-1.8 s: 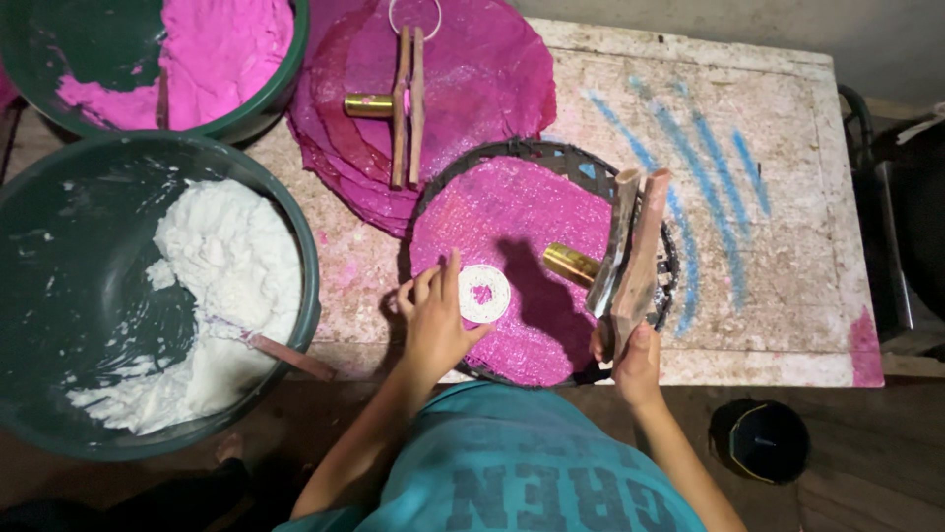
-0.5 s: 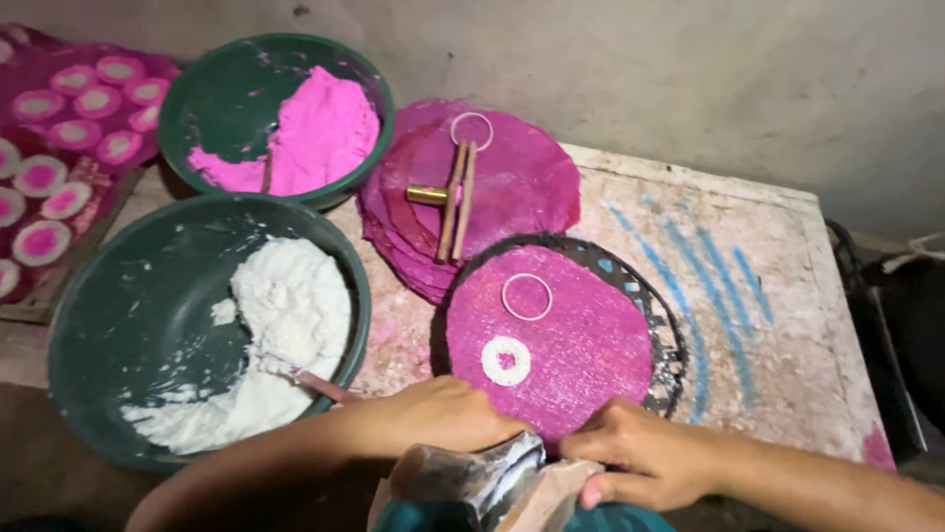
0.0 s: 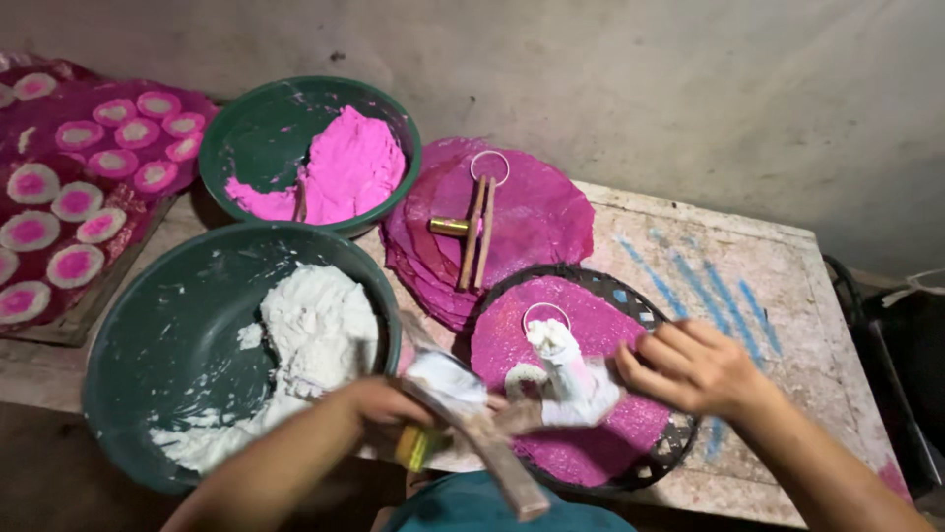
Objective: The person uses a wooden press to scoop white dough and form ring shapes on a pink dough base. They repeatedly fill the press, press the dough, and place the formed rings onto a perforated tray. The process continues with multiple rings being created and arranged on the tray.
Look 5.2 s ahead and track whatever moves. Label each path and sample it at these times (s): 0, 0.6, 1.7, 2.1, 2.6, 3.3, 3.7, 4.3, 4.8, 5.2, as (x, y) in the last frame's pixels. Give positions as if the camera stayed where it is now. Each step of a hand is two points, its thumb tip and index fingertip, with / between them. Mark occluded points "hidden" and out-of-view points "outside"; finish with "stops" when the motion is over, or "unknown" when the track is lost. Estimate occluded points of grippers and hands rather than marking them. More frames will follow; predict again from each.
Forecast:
wooden press half with brass nozzle: (450, 406) (404, 355) (150, 453) (152, 446) (210, 413) (296, 377) (254, 361) (211, 358) (228, 350) (104, 308)
wooden press plunger half: (579, 392) (466, 291) (130, 364) (125, 362) (235, 316) (333, 297) (293, 270) (211, 249) (178, 227) (72, 202)
wooden dough spatula: (313, 389) hidden (336, 360) (326, 419) (364, 369) (380, 349) (374, 340) (315, 300) (331, 315) (330, 363)
left hand: (446, 429)/(485, 420) (433, 383)/(435, 369) (190, 412)/(152, 409) (185, 406)/(142, 400) (259, 393)/(215, 360) (317, 353)/(300, 316) (298, 347)/(265, 304) (258, 322)/(219, 301) (261, 322)/(209, 290) (180, 312)/(173, 299)
right hand: (622, 358)/(622, 352) (541, 330)/(481, 335) (355, 354)/(362, 354) (325, 426)/(316, 425) (380, 370)/(369, 375) (408, 361)/(379, 339) (415, 355)/(389, 334) (354, 350)/(309, 306) (340, 340)/(324, 312) (340, 379)/(316, 347)

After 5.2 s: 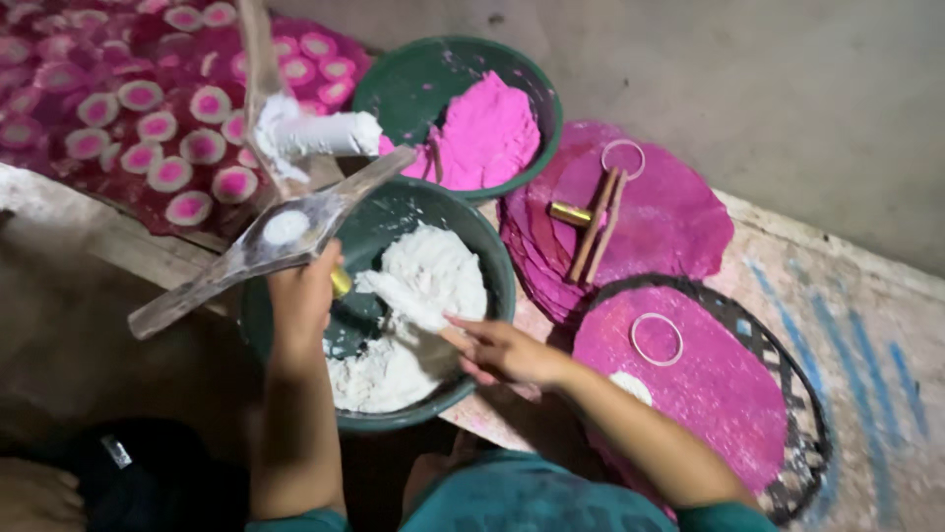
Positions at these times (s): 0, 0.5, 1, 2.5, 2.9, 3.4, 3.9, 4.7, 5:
wooden press half with brass nozzle: (286, 231) (567, 391) (671, 447) (862, 432) (853, 424) (684, 413) (649, 350) (647, 340) (674, 368)
wooden press plunger half: (281, 130) (753, 362) (757, 478) (935, 482) (921, 472) (739, 407) (692, 342) (680, 339) (722, 367)
wooden dough spatula: (436, 322) (395, 323) stops
thin white plastic ring: (657, 338) (657, 338) (657, 338) (672, 352) (649, 371) (663, 366) stops
black woven tray with pink liner: (697, 396) (697, 396) (697, 396) (725, 401) (743, 377) stops
left hand: (343, 248)/(338, 235) (598, 429)/(601, 391) (684, 507)/(704, 483) (660, 333)/(654, 316) (640, 400)/(643, 394) (635, 287)/(702, 285) (590, 259)/(610, 266) (594, 254)/(608, 263) (629, 293)/(656, 295)
right hand: (468, 344)/(448, 307) (770, 370)/(753, 282) (746, 499)/(796, 429) outside/(816, 480) (833, 522)/(810, 476) (778, 446)/(717, 477) (730, 371)/(729, 427) (708, 371)/(700, 392) (772, 395)/(761, 431)

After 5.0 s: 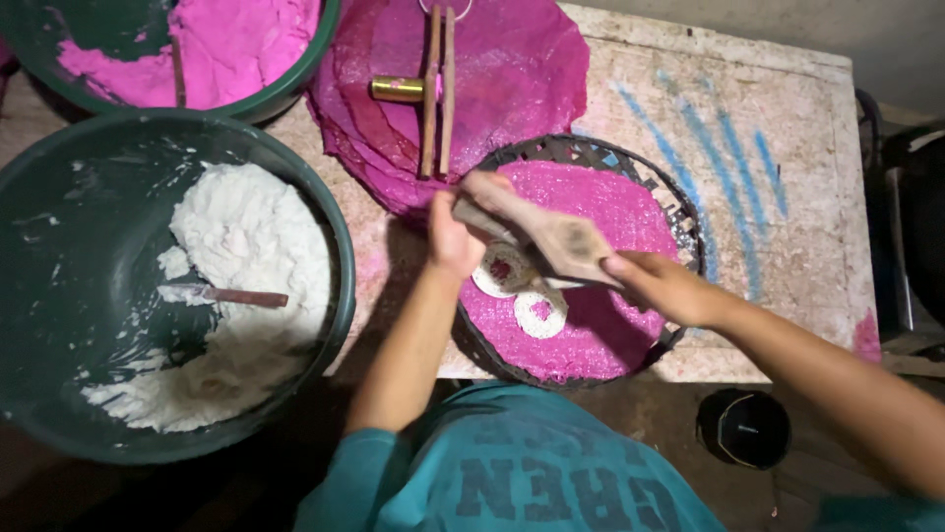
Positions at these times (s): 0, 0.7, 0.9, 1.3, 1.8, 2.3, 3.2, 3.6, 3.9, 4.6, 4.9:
wooden press half with brass nozzle: (524, 259) (676, 252) (674, 264) (670, 252) (568, 260) (501, 231) (495, 230) (530, 212) (527, 211) (620, 230) (642, 253)
wooden press plunger half: (569, 244) (723, 267) (717, 279) (718, 259) (604, 246) (530, 208) (520, 211) (557, 194) (558, 195) (649, 231) (669, 258)
thin white plastic ring: (501, 270) (518, 216) (533, 202) (519, 211) (509, 245) stops
left hand: (459, 192)/(490, 184) (510, 250)/(492, 173) (481, 200)/(475, 159) (494, 249)/(502, 228) (508, 219)/(514, 179) (416, 140)/(439, 157) (423, 141)/(434, 163) (464, 134)/(480, 148) (480, 189)/(512, 215) (491, 256)/(506, 247) (488, 258)/(505, 248)
right hand: (616, 259)/(615, 291) (748, 317)/(660, 306) (744, 321)/(662, 310) (735, 311)/(656, 301) (638, 285)/(605, 326) (565, 221)/(583, 266) (549, 228)/(560, 243) (588, 213)/(602, 234) (594, 217)/(605, 246) (664, 277)/(629, 286) (679, 303)/(640, 309)

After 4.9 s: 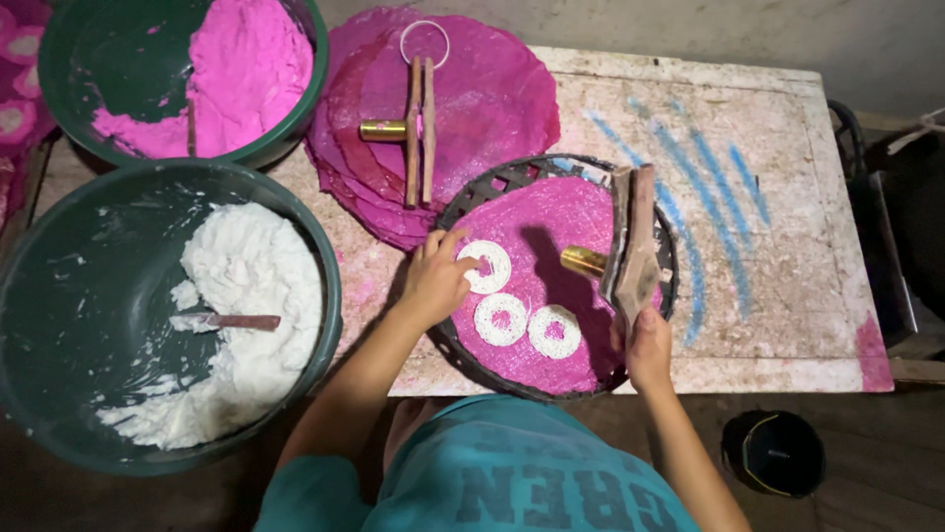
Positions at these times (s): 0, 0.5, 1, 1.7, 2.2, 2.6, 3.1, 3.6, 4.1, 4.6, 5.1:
wooden press half with brass nozzle: (613, 266) (614, 283) (660, 296) (540, 307) (146, 357) (64, 302) (135, 271) outside outside (74, 434) (50, 437)
wooden press plunger half: (639, 269) (641, 284) (682, 298) (416, 316) (175, 332) (64, 273) (130, 249) outside outside (50, 396) (142, 339)
thin white plastic ring: (483, 266) (480, 270) (532, 240) (509, 232) stops
left hand: (462, 281)/(477, 269) (478, 308)/(484, 238) (564, 279)/(576, 219) (358, 365)/(368, 339) outside outside (84, 260)/(114, 252) outside/(113, 519) outside/(21, 529) (81, 481)/(116, 452) (83, 481)/(97, 452)
right hand: (650, 311)/(618, 321) (650, 328)/(614, 339) (691, 329)/(635, 367) (559, 347)/(563, 411) (257, 337)/(289, 345) (91, 300)/(172, 272) (151, 273)/(213, 255) outside outside (97, 343)/(34, 339) (38, 460)/outside

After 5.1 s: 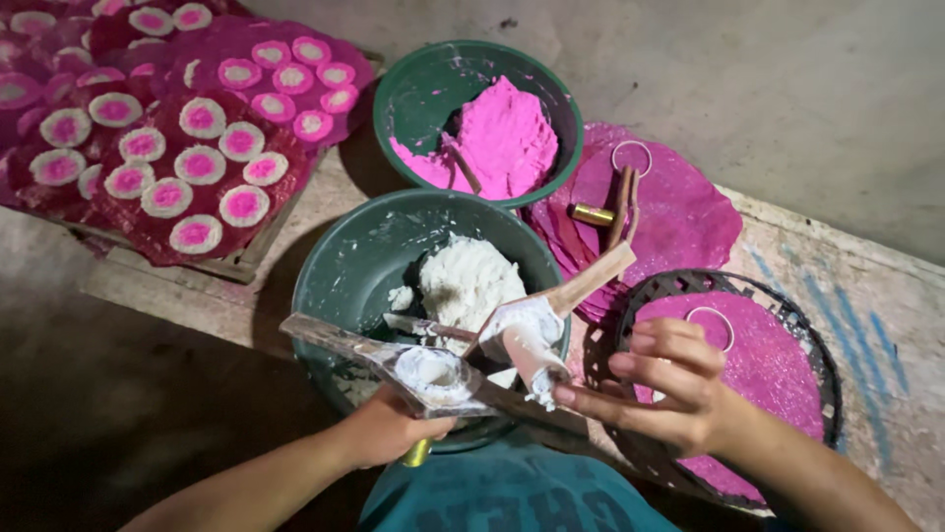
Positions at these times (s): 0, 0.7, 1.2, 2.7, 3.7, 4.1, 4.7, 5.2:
wooden press half with brass nozzle: (431, 378) (404, 365) (320, 401) (369, 386) (325, 366) (362, 372) (316, 352) (304, 327)
wooden press plunger half: (529, 322) (497, 300) (326, 294) (426, 304) (368, 285) (413, 302) (360, 270) (329, 217)
wooden dough spatula: (436, 328) (445, 329) (452, 329) (488, 353) (437, 358) (423, 362) (432, 342) (403, 344)
left hand: (452, 425)/(461, 404) (432, 398)/(436, 376) (358, 371)/(335, 353) (403, 376)/(388, 322) (364, 352)/(346, 310) (385, 354)/(378, 314) (363, 339)/(352, 311) (346, 299)/(305, 258)
right hand: (589, 389)/(565, 405) (594, 348)/(550, 328) (463, 349)/(456, 328) (523, 361)/(499, 349) (507, 386)/(477, 357) (464, 386)/(447, 365) (491, 367)/(455, 339) (439, 373)/(423, 345)

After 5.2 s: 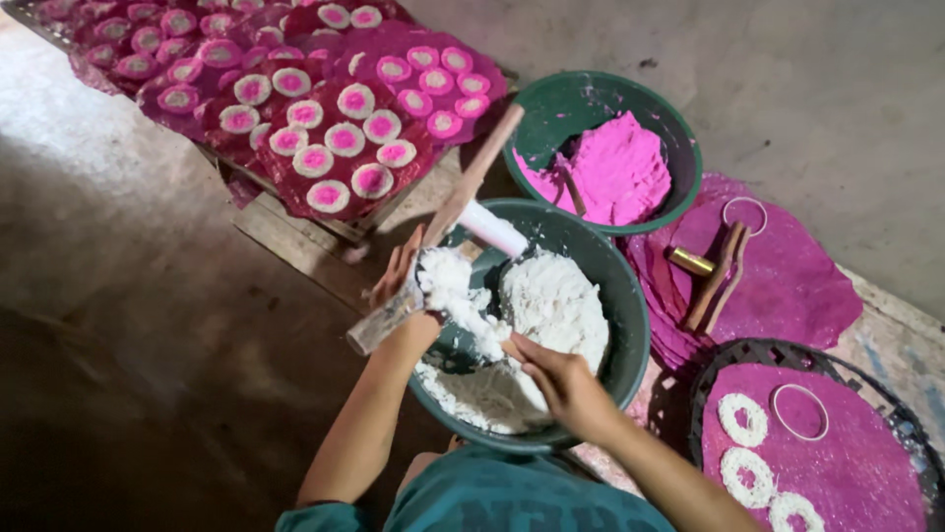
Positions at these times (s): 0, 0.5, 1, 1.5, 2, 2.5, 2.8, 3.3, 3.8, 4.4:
wooden press half with brass nozzle: (416, 293) (423, 255) (583, 377) (761, 453) outside (860, 514) outside outside outside (869, 504)
wooden press plunger half: (461, 199) (447, 185) (704, 330) outside outside outside outside outside outside (939, 517)
wooden dough spatula: (490, 334) (491, 339) (521, 353) (551, 367) stops
thin white plastic ring: (800, 412) (800, 412) (800, 412) (800, 412) (800, 412) (800, 412) (800, 412) (800, 412) (785, 432) hidden
black woven tray with pink liner: (815, 451) (815, 451) (815, 451) (815, 451) (815, 451) (815, 451) (807, 465) (834, 456) (929, 448) (929, 448)
left hand: (457, 276)/(432, 232) (447, 254)/(421, 216) (583, 415)/(606, 394) (802, 485)/(788, 443) outside outside/(841, 502) (761, 375)/(746, 343) (718, 446)/(686, 411) (789, 467)/(802, 441) (832, 393)/(851, 391)
right hand: (526, 367)/(516, 337) (533, 371)/(522, 344) (764, 352)/(721, 255) outside outside outside outside outside outside outside

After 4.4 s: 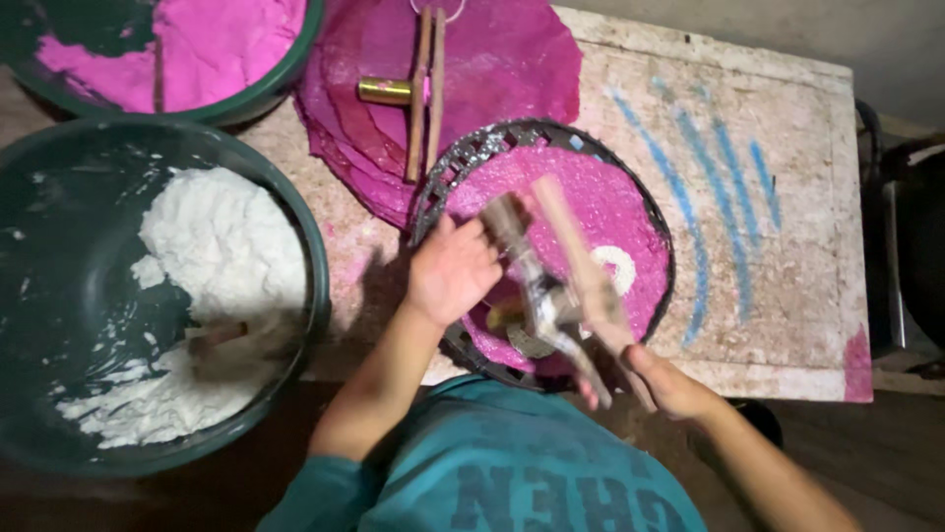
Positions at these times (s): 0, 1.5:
wooden press half with brass nozzle: (543, 303) (489, 263)
wooden press plunger half: (594, 288) (525, 244)
left hand: (450, 230)/(497, 203) (413, 159)/(431, 176)
right hand: (635, 350)/(576, 345) (557, 269)/(566, 295)

